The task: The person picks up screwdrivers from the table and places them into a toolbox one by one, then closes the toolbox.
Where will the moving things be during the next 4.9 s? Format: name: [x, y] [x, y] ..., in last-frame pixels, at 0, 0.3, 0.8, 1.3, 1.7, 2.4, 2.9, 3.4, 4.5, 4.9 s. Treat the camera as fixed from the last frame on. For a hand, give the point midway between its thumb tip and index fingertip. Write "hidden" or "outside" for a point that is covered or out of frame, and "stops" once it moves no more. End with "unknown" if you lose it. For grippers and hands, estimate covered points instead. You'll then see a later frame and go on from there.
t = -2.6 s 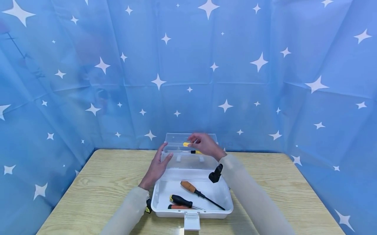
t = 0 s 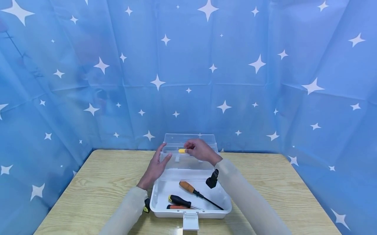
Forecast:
right hand: [189, 150] [189, 150] [191, 150] [194, 149] [199, 147] [213, 144] [223, 142] [230, 144] [240, 156] [242, 161]

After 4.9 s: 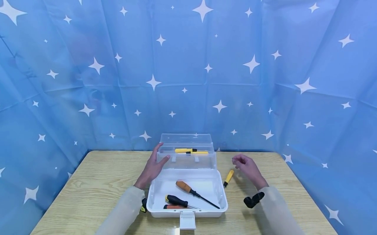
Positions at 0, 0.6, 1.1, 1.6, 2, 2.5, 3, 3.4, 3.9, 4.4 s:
yellow-handled screwdriver: [228, 178] [228, 178] [228, 178] [228, 179] [228, 179] [231, 181] [233, 181] [233, 180] [235, 179] [236, 177]
right hand: [238, 159] [239, 164] [237, 166] [234, 168] [234, 169] [235, 169] [236, 169] [236, 168] [238, 166] [239, 164]

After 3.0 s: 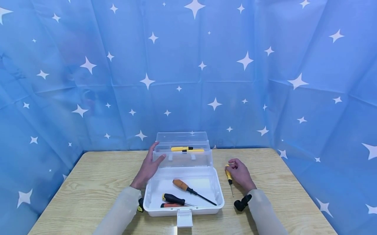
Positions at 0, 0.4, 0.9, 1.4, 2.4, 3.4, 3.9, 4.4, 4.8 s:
yellow-handled screwdriver: [229, 178] [229, 177] [231, 176] [232, 173] [234, 169] [232, 157] [230, 152] [227, 148] [223, 146]
right hand: [232, 166] [232, 165] [234, 163] [235, 161] [234, 160] [233, 150] [231, 145] [228, 141] [224, 139]

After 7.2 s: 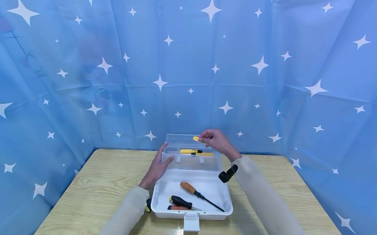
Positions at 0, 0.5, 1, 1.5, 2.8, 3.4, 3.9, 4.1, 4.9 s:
yellow-handled screwdriver: [203, 142] [197, 144] [194, 146] stops
right hand: [203, 140] [197, 144] [195, 145] [194, 146] [197, 147] [198, 148] [199, 149] [198, 149] [209, 143]

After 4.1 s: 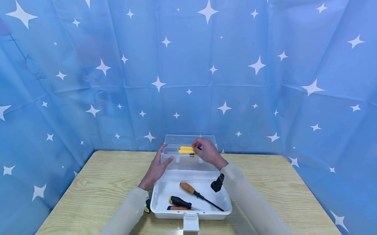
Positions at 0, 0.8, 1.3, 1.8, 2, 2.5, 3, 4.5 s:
left hand: [174, 149] [174, 150] [173, 149] [170, 149] [167, 150] [164, 148] [162, 147] [159, 140]
right hand: [197, 149] [208, 143] [220, 142] [226, 148] [225, 150] [221, 152] [221, 151] [228, 142]

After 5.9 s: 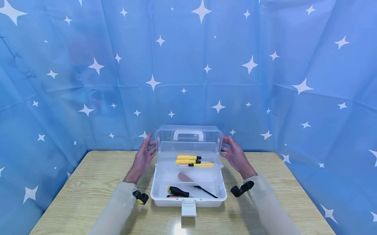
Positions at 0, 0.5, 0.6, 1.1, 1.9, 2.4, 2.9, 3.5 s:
white toolbox with clear lid: [188, 170] [189, 171] [189, 171] [189, 174] [189, 178] stops
left hand: [153, 136] [153, 139] [154, 140] [156, 144] [157, 156] [157, 163] [157, 168] [162, 166]
right hand: [228, 137] [231, 140] [230, 139] [228, 145] [228, 158] [229, 167] [229, 172] [224, 167]

